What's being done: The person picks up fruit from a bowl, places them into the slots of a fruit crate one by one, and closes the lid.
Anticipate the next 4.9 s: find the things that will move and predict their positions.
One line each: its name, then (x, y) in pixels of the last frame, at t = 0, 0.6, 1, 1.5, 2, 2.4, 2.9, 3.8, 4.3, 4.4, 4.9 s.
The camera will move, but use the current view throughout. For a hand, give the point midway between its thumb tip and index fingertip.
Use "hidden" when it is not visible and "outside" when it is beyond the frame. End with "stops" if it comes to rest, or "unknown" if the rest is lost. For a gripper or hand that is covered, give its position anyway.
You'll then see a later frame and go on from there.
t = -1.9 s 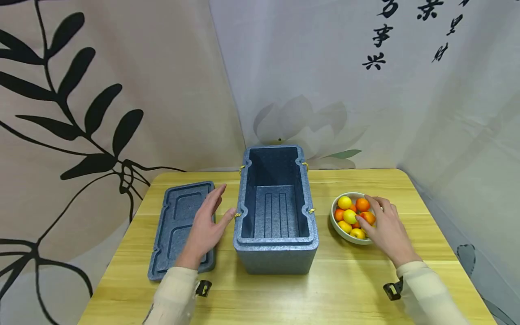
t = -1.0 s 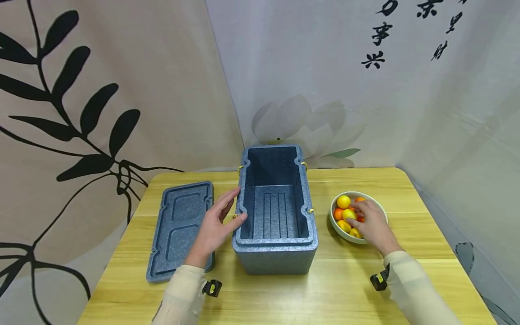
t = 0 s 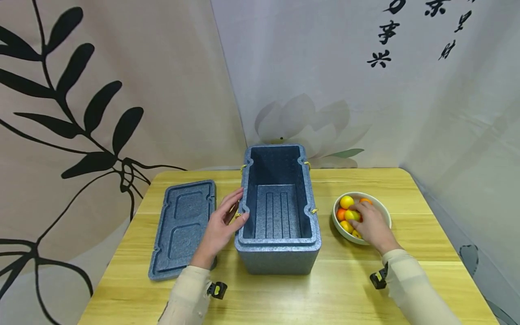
yellow lemon: (352, 216) (352, 214) (353, 205) (347, 184) (333, 166) (318, 158) (302, 154) (281, 152) (278, 152) (280, 151) (272, 207)
right hand: (344, 214) (347, 212) (346, 203) (342, 183) (328, 166) (316, 158) (300, 154) (280, 152) stops

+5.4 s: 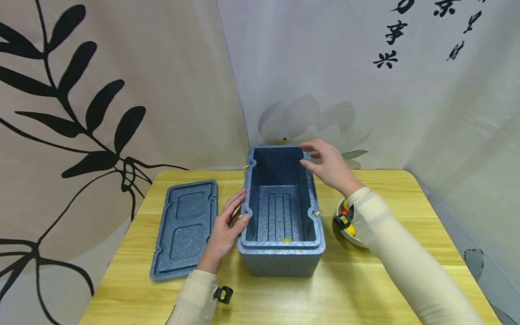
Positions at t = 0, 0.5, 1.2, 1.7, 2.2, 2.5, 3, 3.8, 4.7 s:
yellow lemon: (350, 205) (350, 205) (350, 205) (350, 205) (350, 205) (350, 204) (350, 204) (354, 200) (343, 168)
right hand: (296, 154) (322, 163) (338, 178) (345, 191) (345, 201) (345, 202) (346, 202) (349, 198) (338, 165)

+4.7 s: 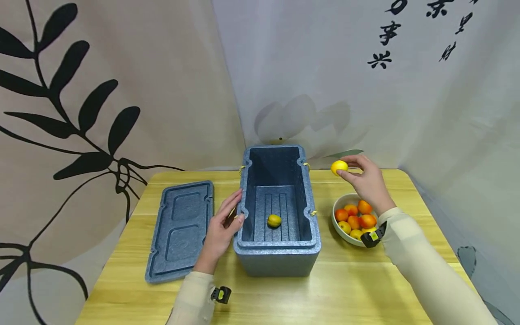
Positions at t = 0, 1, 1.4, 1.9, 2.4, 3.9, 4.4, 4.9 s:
yellow lemon: (339, 168) (306, 142) (294, 145) (291, 146) (286, 150) (274, 213) stops
right hand: (333, 165) (301, 141) (290, 144) (286, 146) (280, 150) (314, 148) (327, 154) (349, 172)

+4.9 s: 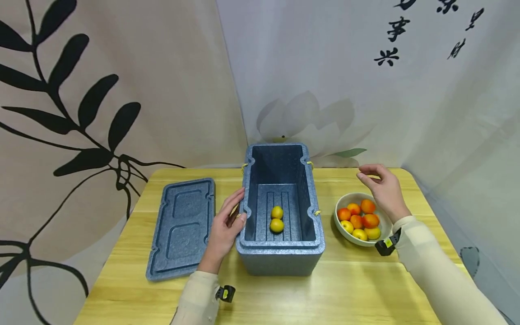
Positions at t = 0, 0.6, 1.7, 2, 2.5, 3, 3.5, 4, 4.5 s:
red-yellow peach: (371, 220) (371, 220) (370, 220) (369, 220) (368, 220) (370, 214) (364, 196) (347, 176) (332, 161)
right hand: (353, 171) (360, 196) (360, 218) (361, 218) (358, 218) (362, 210) (356, 193) (339, 172) (325, 158)

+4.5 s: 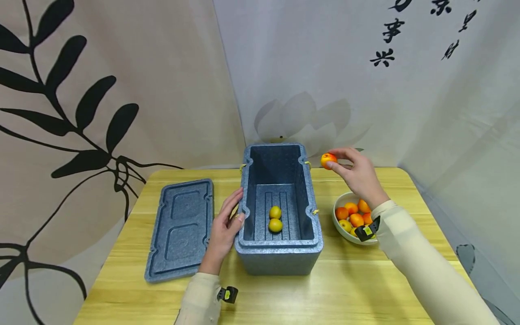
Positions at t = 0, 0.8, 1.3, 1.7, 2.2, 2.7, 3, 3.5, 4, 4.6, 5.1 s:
red-yellow peach: (329, 161) (312, 150) (301, 147) (295, 148) (291, 146) (288, 186) stops
right hand: (322, 158) (305, 147) (297, 146) (289, 146) (285, 146) (284, 146) (289, 148) (299, 148) (312, 152) (339, 164) (355, 179)

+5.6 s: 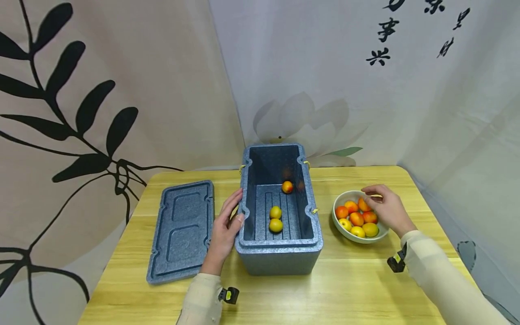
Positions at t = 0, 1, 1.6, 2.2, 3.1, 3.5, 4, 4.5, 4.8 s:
orange-red round fruit: (365, 204) (362, 207) (359, 211) (359, 208) (360, 190) (354, 179) (342, 165) (332, 156) (328, 150)
right hand: (358, 194) (353, 205) (350, 209) (351, 206) (355, 188) (349, 178) (335, 164) (326, 154) (322, 149)

